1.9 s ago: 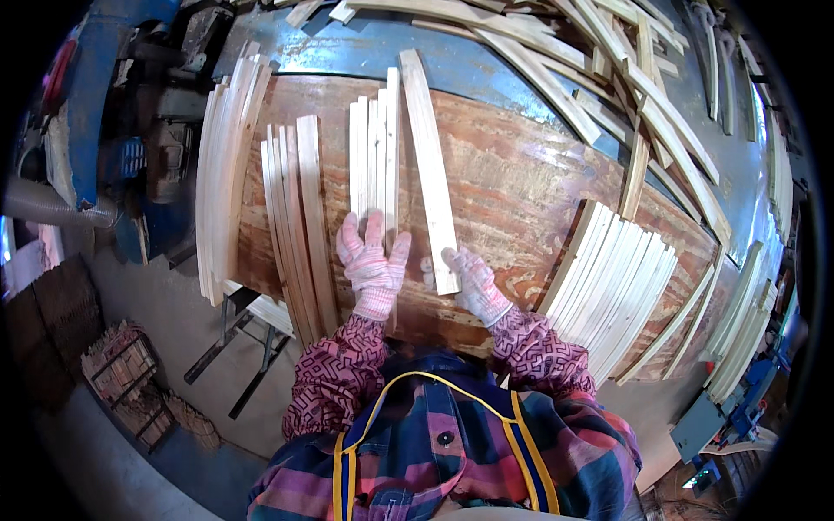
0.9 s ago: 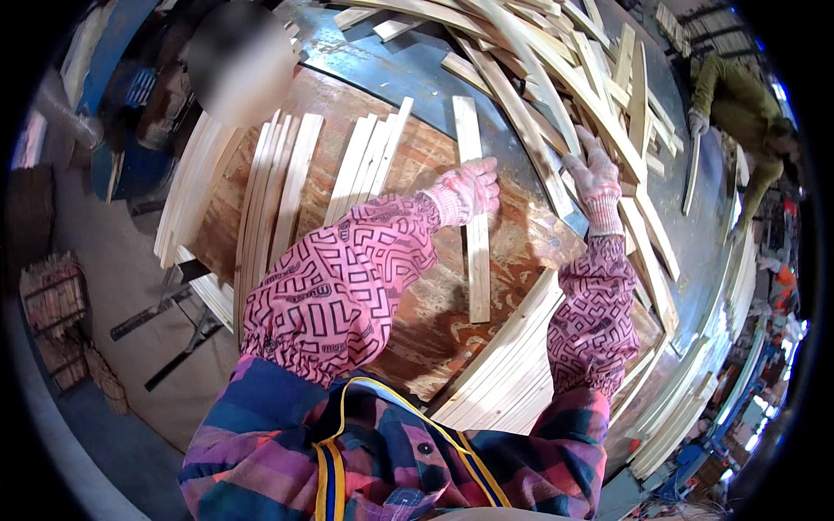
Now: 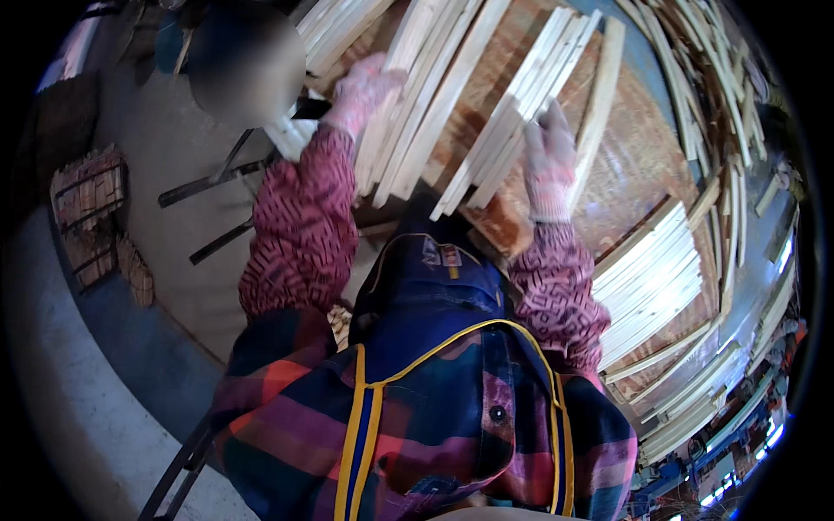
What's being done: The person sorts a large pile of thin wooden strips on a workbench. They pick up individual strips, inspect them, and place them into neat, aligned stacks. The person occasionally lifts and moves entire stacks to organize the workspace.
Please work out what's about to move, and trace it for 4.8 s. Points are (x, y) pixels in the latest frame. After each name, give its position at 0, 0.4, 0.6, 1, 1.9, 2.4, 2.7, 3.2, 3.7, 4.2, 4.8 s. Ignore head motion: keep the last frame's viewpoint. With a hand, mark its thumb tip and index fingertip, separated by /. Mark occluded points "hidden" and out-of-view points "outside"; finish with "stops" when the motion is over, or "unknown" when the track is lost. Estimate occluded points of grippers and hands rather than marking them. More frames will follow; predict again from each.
pale curved wooden strip: (395, 81) (376, 90) (388, 74) (388, 74) hidden hidden hidden hidden hidden hidden hidden
pale curved wooden strip: (598, 104) (598, 104) (598, 104) (593, 117) (229, 111) (245, 163) (276, 143) hidden hidden hidden hidden
tan wooden strip: (450, 91) (449, 99) (443, 94) (420, 93) hidden hidden hidden hidden hidden hidden hidden
narrow bundle of wooden strips: (517, 111) (517, 111) (517, 111) (517, 111) (517, 111) (517, 111) (517, 111) (517, 111) (528, 103) (516, 142) (567, 222)
left hand: (401, 76)/(396, 68) (392, 78)/(387, 63) (397, 81)/(382, 74) (369, 85)/(366, 74) (225, 174)/(262, 105) (284, 193)/(262, 189) (294, 152)/(291, 149) (280, 149)/(259, 138) (516, 138)/(497, 87) (486, 157)/(483, 138) (529, 286)/(538, 227)
right hand: (524, 122)/(548, 103) (433, 105)/(468, 89) (422, 110)/(455, 89) (561, 151)/(601, 146) (254, 113)/(263, 113) (308, 165)/(312, 145) (374, 166)/(384, 143) (552, 223)/(572, 218) (525, 184)/(527, 177) (512, 183)/(519, 177) (498, 297)/(550, 282)

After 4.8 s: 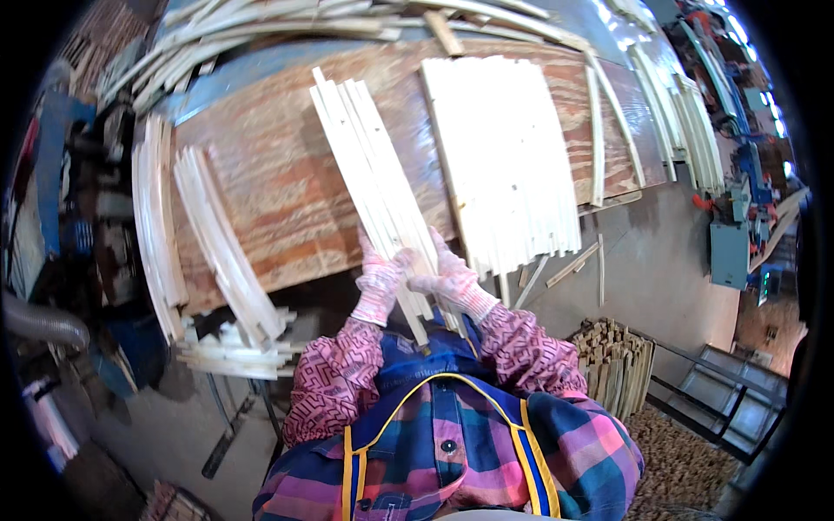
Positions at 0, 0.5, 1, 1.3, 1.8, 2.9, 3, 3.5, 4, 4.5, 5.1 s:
narrow bundle of wooden strips: (375, 189) (478, 162) hidden hidden hidden hidden hidden hidden hidden hidden hidden
wide stack of wooden strips: (502, 159) (512, 156) (517, 165) (534, 168) (636, 97) (613, 1) outside outside stops
flat wooden slat: (597, 134) (597, 134) (597, 134) (597, 134) (597, 134) (597, 134) (597, 134) (597, 134) (594, 107) (617, 126) (628, 132)
curved wooden slat: (620, 117) (620, 117) (620, 117) (620, 117) hidden hidden hidden (604, 84) (602, 120) (617, 119) (633, 131)
long pale wooden strip: hidden hidden hidden hidden hidden hidden hidden hidden hidden (315, 72) (272, 67)
left hand: (414, 252)/(371, 217) (467, 198)/(431, 173) (458, 202)/(431, 181) (469, 211)/(451, 194) (607, 118)/(589, 104) outside outside (643, 118)/(638, 110) (607, 133)/(590, 126) (490, 276)/(468, 276) (300, 160)/(252, 156)
right hand: (415, 286)/(438, 230) (523, 202)/(526, 182) (553, 204)/(557, 175) (568, 219)/(566, 180) (659, 140)/(652, 117) (630, 13)/(629, 16) (630, 11)/(629, 12) (642, 105)/(634, 97) (616, 130)/(607, 120) (616, 169)/(629, 150) (403, 137)/(394, 120)

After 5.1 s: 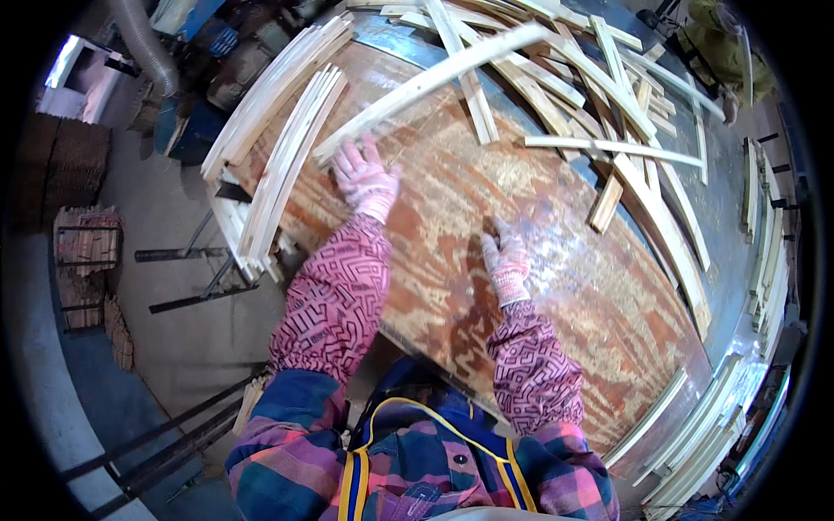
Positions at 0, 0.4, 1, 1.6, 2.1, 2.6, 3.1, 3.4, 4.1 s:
long pale wooden strip: (430, 81) (462, 119) (158, 192) (210, 216) hidden hidden hidden hidden hidden
pale wooden strip: (464, 72) (464, 72) hidden hidden (422, 49) (391, 98) (349, 90) stops
pale wooden strip: hidden hidden hidden hidden (487, 56) (479, 61) (424, 106) (363, 141) (357, 125)
knotty wooden strip: hidden hidden hidden hidden hidden hidden (501, 66) (482, 65) (370, 125)
left hand: (397, 168)/(364, 129) (432, 232)/(418, 220) (196, 232)/(197, 232) (244, 237)/(242, 234) (219, 224)/(215, 218) (406, 148)/(412, 153) (431, 172)/(429, 172) (351, 241)/(337, 201) (373, 197)/(348, 167)
right hand: (485, 238)/(497, 217) (458, 179)/(466, 172) (225, 187)/(221, 156) (323, 188)/(333, 165) (461, 147)/(490, 123) (534, 132)/(545, 113) (424, 174)/(438, 186) (535, 134)/(536, 120) (459, 125)/(473, 121)

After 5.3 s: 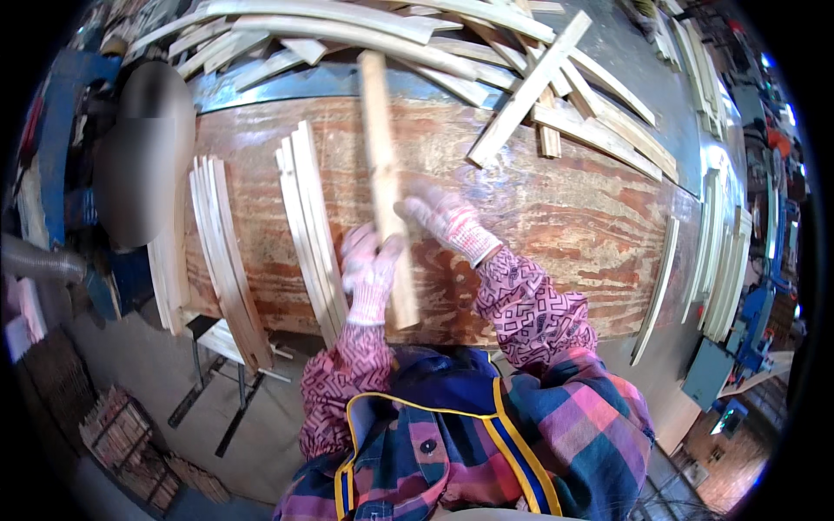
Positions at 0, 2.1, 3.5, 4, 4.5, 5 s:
pale wooden strip: hidden (359, 168) (175, 210) hidden hidden hidden
knotty wooden strip: hidden hidden (428, 128) (424, 148) (368, 206) (347, 225)
broad wooden strip: hidden hidden hidden (423, 72) (423, 72) (410, 126)
left hand: (405, 242)/(387, 238) (334, 261)/(317, 238) (187, 252)/(151, 228) (176, 247)/(144, 218) (384, 273)/(364, 251) (385, 171)/(430, 174)
right hand: (406, 206)/(415, 183) (404, 213)/(404, 212) (448, 213)/(470, 189) (429, 223)/(455, 198) (454, 187)/(465, 161) (505, 132)/(527, 109)

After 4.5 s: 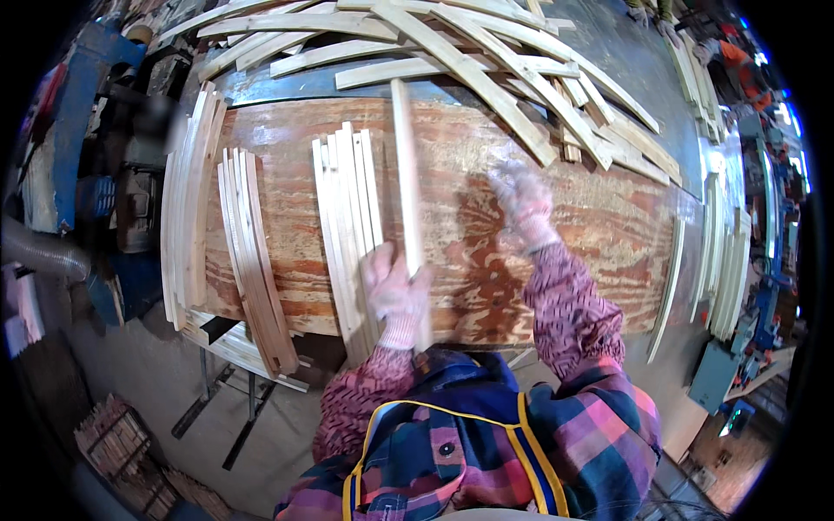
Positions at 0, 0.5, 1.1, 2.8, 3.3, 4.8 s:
knotty wooden strip: (409, 206) (386, 224) (386, 224) hidden hidden hidden
broad wooden strip: (472, 76) (459, 127) (244, 226) hidden hidden hidden
pale wooden strip: (534, 81) (534, 81) (445, 179) hidden hidden hidden
long pale wooden strip: hidden hidden hidden (372, 166) (395, 204) hidden
pale wooden strip: hidden hidden hidden (538, 216) (543, 235) hidden
left hand: (426, 272)/(406, 250) (433, 169)/(470, 177) (287, 308)/(272, 302) (387, 175)/(376, 168) (451, 277)/(434, 237) (439, 286)/(417, 256)
right hand: (494, 189)/(503, 166) (539, 139)/(558, 118) (451, 244)/(477, 210) (542, 185)/(537, 174) (537, 226)/(541, 218) (557, 216)/(527, 201)

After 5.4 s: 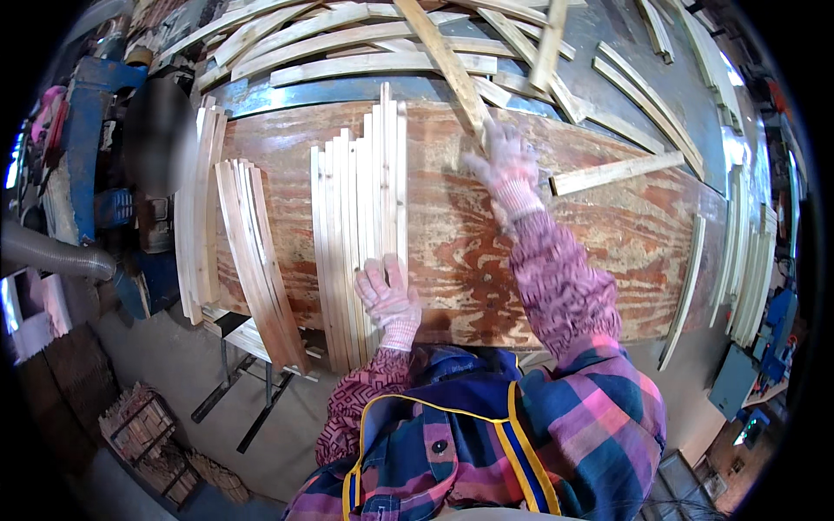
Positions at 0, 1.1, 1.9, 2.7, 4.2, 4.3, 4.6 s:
tan wooden strip: (450, 68) (407, 190) hidden hidden hidden hidden hidden
knotty curved wooden strip: hidden (447, 113) (418, 181) hidden hidden hidden hidden
pale wooden strip: hidden hidden (488, 176) (424, 175) hidden hidden hidden
pale curved wooden strip: hidden hidden hidden (524, 134) (463, 189) (463, 189) hidden
pale wooden slat: (618, 171) (618, 171) (618, 171) (618, 171) (534, 195) (513, 198) (457, 244)
left hand: (420, 285)/(393, 253) (475, 194)/(454, 172) (488, 228)/(470, 206) (498, 210)/(482, 183) (381, 205)/(365, 183) (351, 205)/(333, 187) (302, 207)/(278, 201)
right hand: (470, 166)/(490, 133) (543, 154)/(521, 167) (496, 226)/(495, 225) (565, 228)/(559, 226) (503, 252)/(514, 232) (491, 256)/(505, 235) (440, 184)/(467, 154)

